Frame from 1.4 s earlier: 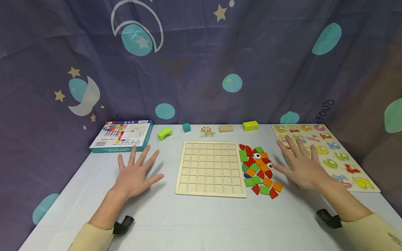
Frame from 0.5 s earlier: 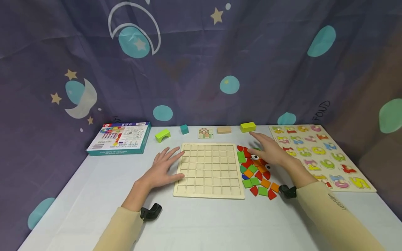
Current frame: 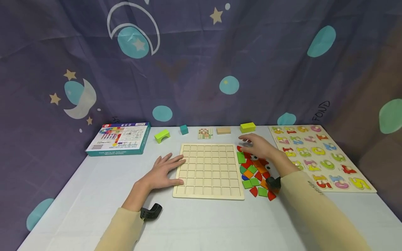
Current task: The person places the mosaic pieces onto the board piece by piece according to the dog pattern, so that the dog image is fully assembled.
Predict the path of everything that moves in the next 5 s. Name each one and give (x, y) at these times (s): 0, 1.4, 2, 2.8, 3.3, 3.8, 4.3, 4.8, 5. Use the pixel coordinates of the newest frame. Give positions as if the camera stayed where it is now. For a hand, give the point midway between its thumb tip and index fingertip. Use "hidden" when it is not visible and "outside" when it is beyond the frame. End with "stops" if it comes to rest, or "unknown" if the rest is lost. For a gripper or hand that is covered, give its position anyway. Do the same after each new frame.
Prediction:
red quarter-circle tile: (239, 149) (239, 148) (222, 146) (201, 147) (193, 150) stops
right hand: (245, 144) (243, 144) (227, 142) (207, 145) (199, 147) (198, 149) (198, 149) (209, 145) (218, 145)

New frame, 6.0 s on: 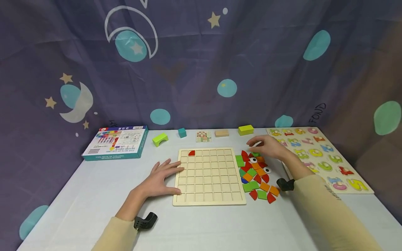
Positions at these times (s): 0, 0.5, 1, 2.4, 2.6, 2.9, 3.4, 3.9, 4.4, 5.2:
orange square tile: (260, 159) (260, 159) (260, 159) (241, 151) (233, 151) (221, 151) (206, 151) (199, 152) stops
right hand: (254, 147) (261, 152) (265, 157) (247, 150) (239, 150) (226, 150) (212, 149) (205, 150) (203, 151) (223, 150)

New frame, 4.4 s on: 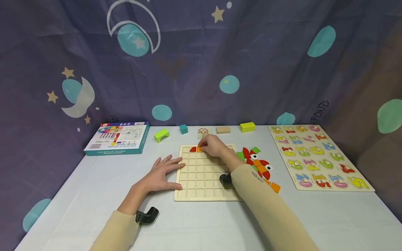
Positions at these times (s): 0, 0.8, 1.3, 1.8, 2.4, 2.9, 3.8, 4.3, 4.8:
red quarter-circle tile: (245, 150) (245, 150) (245, 150) (245, 150) (245, 150) (245, 150) (233, 148) (213, 147) (207, 149)
right hand: (204, 148) (225, 147) (246, 146) (254, 147) (257, 148) (250, 150) (238, 146) (218, 146) (213, 148)

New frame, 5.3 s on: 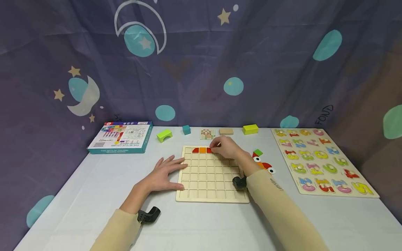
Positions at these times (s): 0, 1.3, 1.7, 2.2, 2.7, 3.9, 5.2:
red quarter-circle tile: (250, 157) (250, 157) (250, 157) (250, 157) (250, 157) (249, 157) (232, 151)
right hand: (217, 150) (260, 158) (261, 158) (261, 159) (262, 159) (255, 157) (237, 151)

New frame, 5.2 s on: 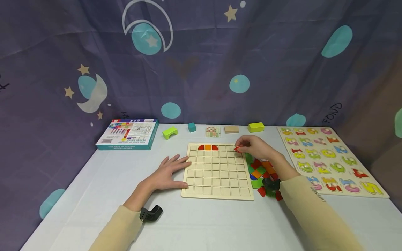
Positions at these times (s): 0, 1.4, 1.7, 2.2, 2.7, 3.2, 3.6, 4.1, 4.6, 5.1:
red quarter-circle tile: (237, 149) (193, 153) stops
green square tile: (248, 156) (248, 156) (248, 156) (248, 156) (248, 156) (249, 156) (249, 155) (248, 154) (235, 151) (208, 154)
right hand: (242, 149) (198, 152) (197, 152) (202, 149) (224, 146) (247, 151) (253, 156) (254, 153) (240, 149) (214, 153)

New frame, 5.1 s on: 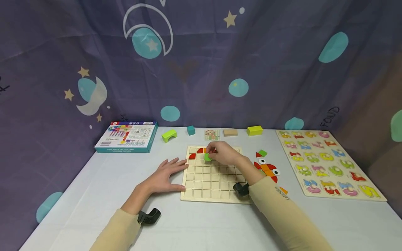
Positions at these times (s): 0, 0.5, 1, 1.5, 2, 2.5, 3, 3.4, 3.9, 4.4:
green square tile: (207, 157) (195, 160) (191, 161) stops
right hand: (213, 156) (200, 158) (197, 160) (197, 161) (219, 153) (246, 155) (254, 162) (259, 164) (261, 166) (256, 162)

